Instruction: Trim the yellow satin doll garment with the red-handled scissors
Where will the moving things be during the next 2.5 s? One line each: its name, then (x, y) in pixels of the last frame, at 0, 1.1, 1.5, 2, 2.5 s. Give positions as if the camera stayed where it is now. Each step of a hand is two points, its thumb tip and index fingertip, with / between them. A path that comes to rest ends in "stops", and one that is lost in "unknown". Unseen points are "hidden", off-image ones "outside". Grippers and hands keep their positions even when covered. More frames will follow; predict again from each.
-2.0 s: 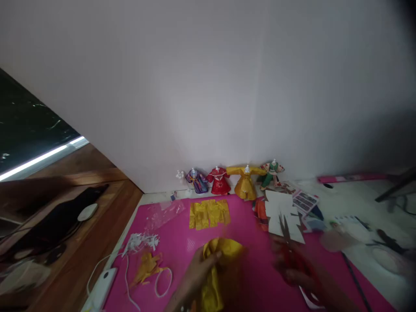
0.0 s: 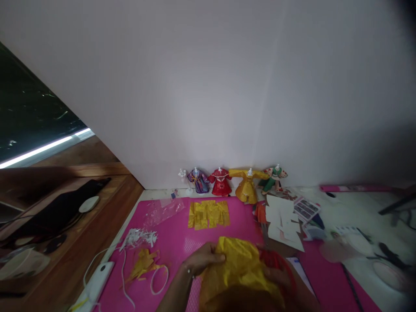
yellow satin fabric garment: (239, 274) (238, 262) (242, 272) (237, 262) (244, 269)
red-handled scissors: (273, 258) (272, 269) (274, 272) (268, 284) (269, 288)
left hand: (227, 259)/(233, 257) (221, 239)/(233, 244) (243, 266)/(244, 261) (227, 245)/(231, 254) (238, 251)/(243, 253)
right hand: (265, 269)/(257, 249) (263, 282)/(257, 255) (266, 283)/(259, 254) (259, 291)/(253, 260) (255, 289)/(257, 269)

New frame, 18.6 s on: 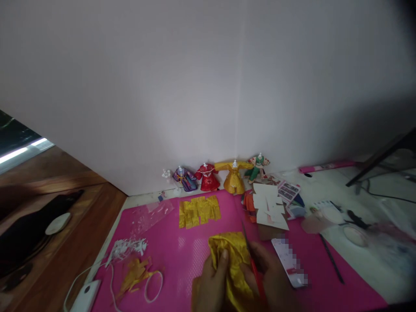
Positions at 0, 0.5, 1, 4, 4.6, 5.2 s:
yellow satin fabric garment: (233, 267) (234, 268) (233, 272) (221, 272) stops
red-handled scissors: (254, 264) (256, 254) (256, 256) hidden (246, 291) (246, 290)

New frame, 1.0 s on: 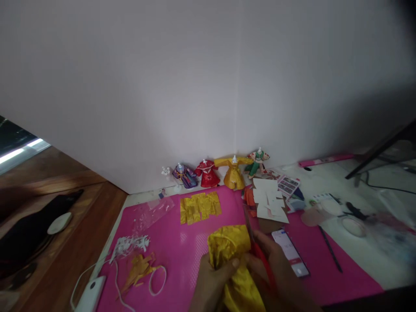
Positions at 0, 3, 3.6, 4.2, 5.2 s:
yellow satin fabric garment: (234, 265) (222, 266) stops
red-handled scissors: (257, 249) hidden (248, 283) stops
left hand: (242, 259)/(239, 254) (223, 246)/(224, 245) stops

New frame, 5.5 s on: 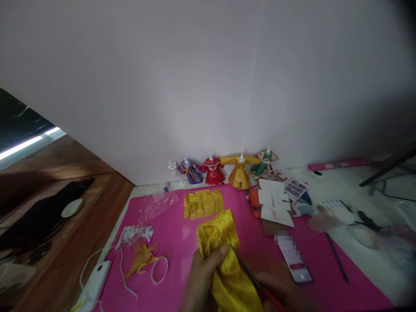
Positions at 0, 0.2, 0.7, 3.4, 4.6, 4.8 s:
yellow satin fabric garment: (228, 262) (228, 263) (228, 266) (225, 261) (242, 262) (243, 260)
red-handled scissors: (258, 284) (258, 286) (259, 290) (281, 258) (275, 242) (275, 241)
left hand: (229, 244)/(232, 243) (229, 244)/(231, 245) (230, 246)/(231, 246) (226, 243)/(225, 244) (232, 276)/(240, 257) (233, 268)/(238, 251)
right hand: (267, 308)/(241, 302) outside/(244, 309) outside/(240, 307) (273, 281)/(261, 262) (261, 254)/(259, 236) (260, 254)/(257, 237)

